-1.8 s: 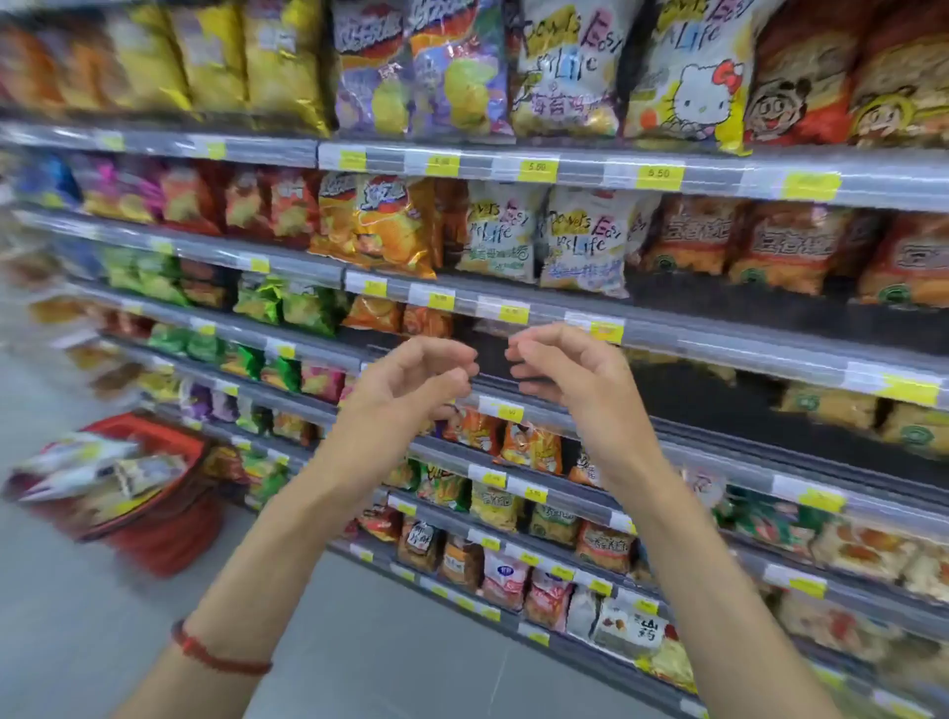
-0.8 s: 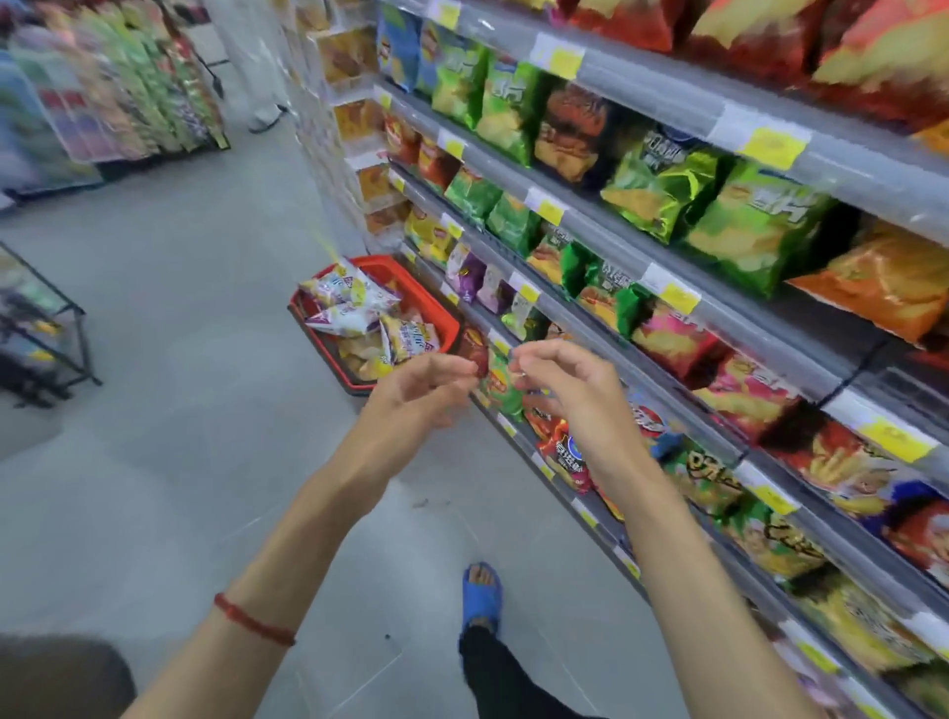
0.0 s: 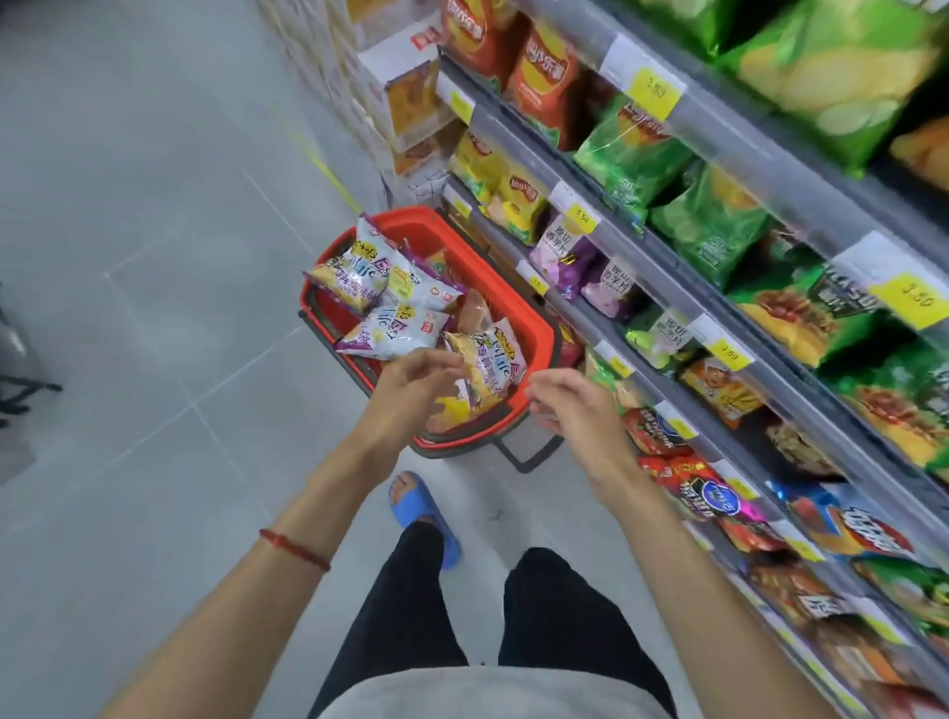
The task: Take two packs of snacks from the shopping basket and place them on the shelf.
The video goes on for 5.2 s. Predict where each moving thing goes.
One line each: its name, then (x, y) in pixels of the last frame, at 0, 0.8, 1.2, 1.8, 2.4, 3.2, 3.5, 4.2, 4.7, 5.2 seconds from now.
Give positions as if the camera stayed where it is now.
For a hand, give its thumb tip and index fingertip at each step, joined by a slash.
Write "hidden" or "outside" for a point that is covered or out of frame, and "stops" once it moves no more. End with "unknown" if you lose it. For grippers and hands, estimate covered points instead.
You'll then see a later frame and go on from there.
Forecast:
white and purple snack bag: (393, 332) (411, 332) (402, 342) (403, 339) (394, 369) (408, 369) (483, 427) outside outside outside
white and purple snack bag: (489, 360) (483, 352) (487, 364) (478, 359) (464, 399) (464, 447) (516, 548) outside outside hidden
left hand: (459, 372)/(465, 365) (406, 321)/(406, 312) (411, 326)/(410, 310) (411, 326)/(399, 313) (414, 355)/(392, 339) (417, 368)/(423, 357) (495, 432)/(504, 411) outside outside outside
right hand: (533, 383)/(525, 379) (492, 346)/(494, 361) (483, 347)/(518, 370) (469, 352)/(503, 363) (451, 405)/(489, 389) (438, 447)/(477, 454) (483, 553)/(534, 565) outside outside unknown

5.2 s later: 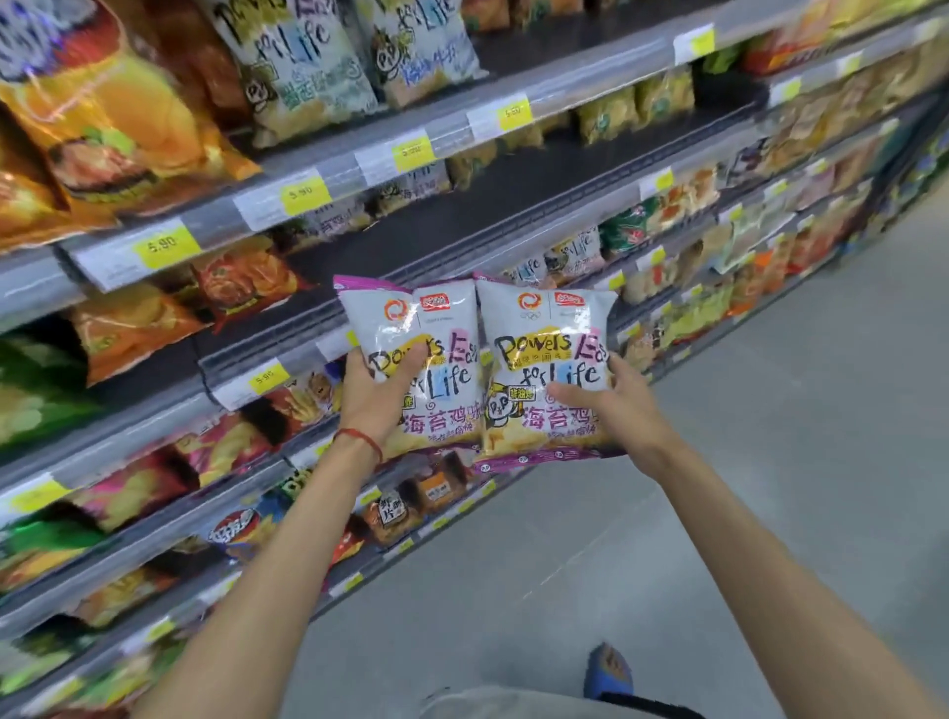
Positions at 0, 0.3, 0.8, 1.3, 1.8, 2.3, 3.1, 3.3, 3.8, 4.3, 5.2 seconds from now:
white and purple snack bag: (415, 365) (407, 316) (384, 260) (375, 239) (358, 239) (358, 235) (354, 241) (354, 241) hidden hidden hidden
white and purple snack bag: (544, 371) (539, 295) (471, 241) (461, 210) (440, 201) (430, 202) (440, 198) (440, 198) hidden hidden hidden
left hand: (424, 350)/(398, 341) (408, 288)/(371, 297) (378, 234)/(364, 241) (384, 206)/(366, 231) (349, 206)/(313, 212) (347, 209)/(293, 219) (394, 329)/(363, 320) (388, 447)/(371, 437) outside outside outside
right hand: (544, 392)/(565, 358) (539, 294)/(558, 273) (476, 242)/(478, 242) (459, 182)/(467, 193) (435, 173)/(444, 160) (426, 185)/(451, 161) (452, 297)/(444, 283) (420, 393)/(407, 384) outside outside outside

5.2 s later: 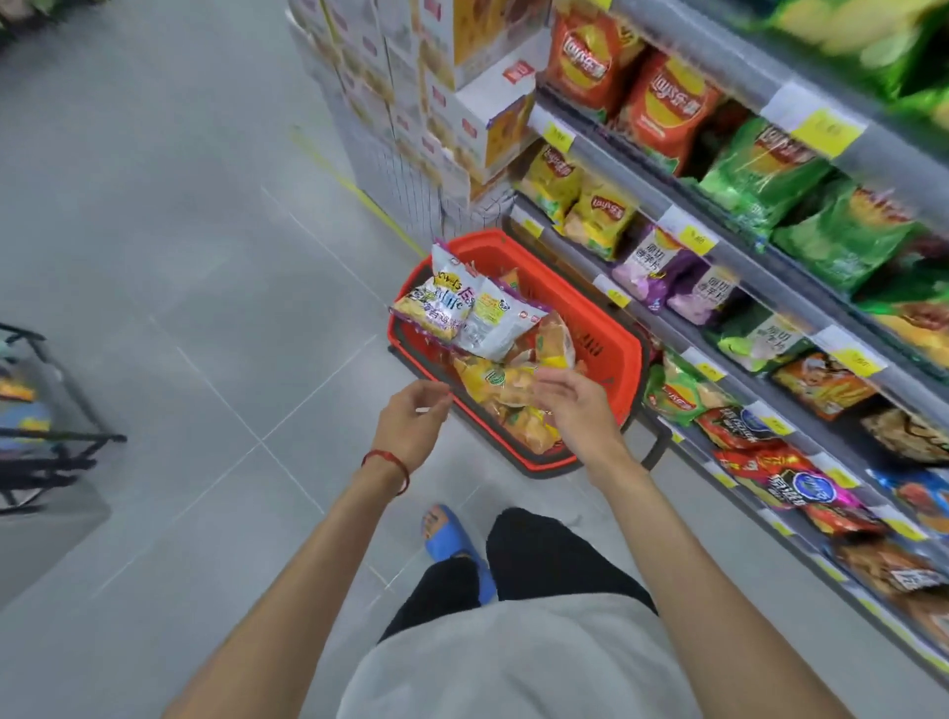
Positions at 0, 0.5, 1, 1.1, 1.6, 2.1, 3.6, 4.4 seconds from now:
white and purple snack bag: (440, 297) (440, 297) (450, 289) (451, 295) (451, 300) (455, 306) (641, 366) outside
white and purple snack bag: (497, 320) (497, 320) (505, 317) (509, 320) (520, 325) (520, 345) (684, 506) outside
left hand: (444, 401)/(451, 392) (410, 300)/(414, 302) (431, 295)/(424, 275) (435, 299)/(429, 278) (441, 300)/(433, 287) (449, 308)/(439, 295) (611, 371)/(635, 320) outside
right hand: (534, 386)/(530, 375) (479, 322)/(479, 319) (471, 315)/(500, 319) (469, 308)/(505, 319) (480, 304)/(524, 326) (492, 344)/(531, 339) (648, 516)/(708, 523) outside

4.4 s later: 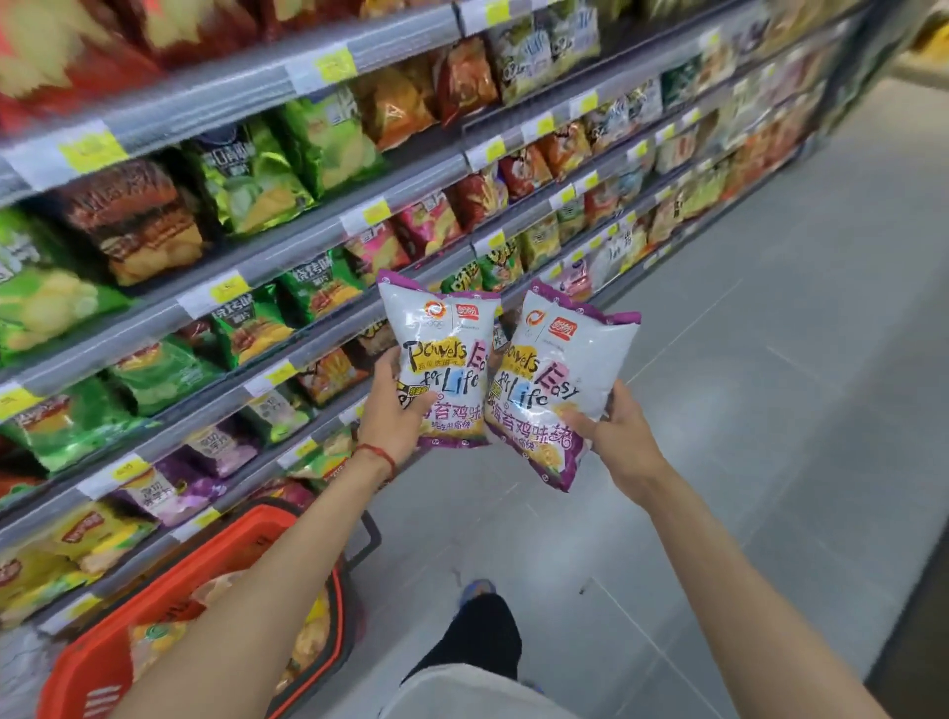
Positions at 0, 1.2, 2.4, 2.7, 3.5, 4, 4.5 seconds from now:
white and purple snack bag: (442, 360) (585, 84) (600, 37) (593, 33) (569, 43) (582, 33) (582, 32)
white and purple snack bag: (556, 381) (656, 99) (625, 38) (624, 30) (596, 35) (608, 25) (593, 34)
left hand: (434, 389)/(402, 347) (579, 110)/(549, 92) (586, 54)/(551, 44) (575, 34)/(534, 42) (547, 40)/(512, 37) (555, 27)/(545, 80) (555, 32)/(547, 76)
right hand: (557, 410)/(573, 374) (659, 116)/(657, 107) (632, 57)/(624, 44) (627, 40)/(621, 29) (602, 21)/(594, 16) (610, 30)/(603, 31) (595, 46)/(595, 28)

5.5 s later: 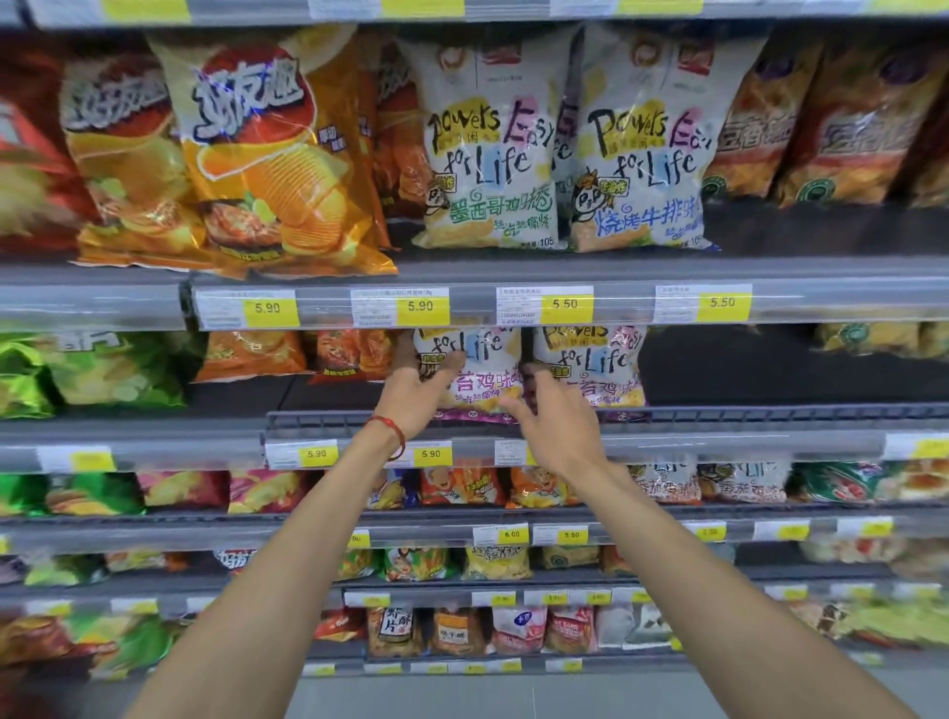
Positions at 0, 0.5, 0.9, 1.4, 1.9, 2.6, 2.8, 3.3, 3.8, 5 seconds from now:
left hand: (461, 349)/(420, 366) (451, 403)/(421, 335) (452, 402)/(437, 372) (452, 390)/(415, 406) (330, 664)/(322, 612) outside outside outside outside outside
right hand: (499, 391)/(531, 384) (494, 383)/(528, 392) (493, 399)/(526, 400) (514, 423)/(514, 393) (386, 634)/(373, 616) outside outside outside outside outside

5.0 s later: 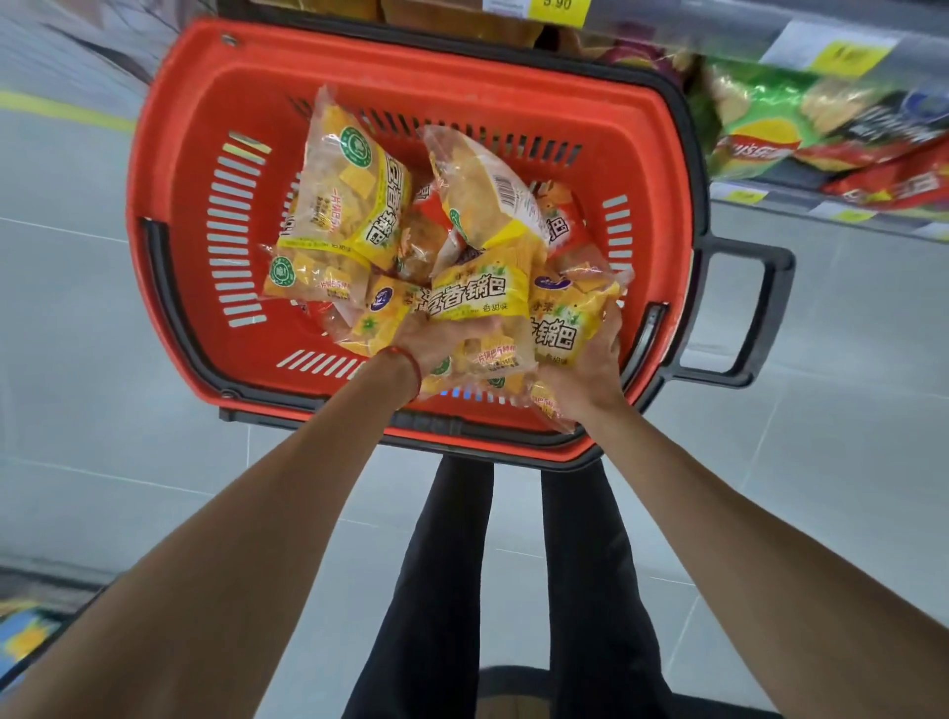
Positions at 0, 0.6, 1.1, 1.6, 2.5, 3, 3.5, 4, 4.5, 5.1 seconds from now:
yellow rice cracker pack: (479, 314) (508, 346) (601, 486) hidden hidden hidden hidden hidden hidden hidden
yellow rice cracker pack: (566, 334) (648, 363) outside hidden hidden hidden hidden hidden hidden hidden
left hand: (506, 314)/(444, 314) (558, 414)/(461, 354) (678, 710)/(502, 455) unknown
right hand: (521, 367)/(608, 300) (630, 420)/(708, 299) outside unknown

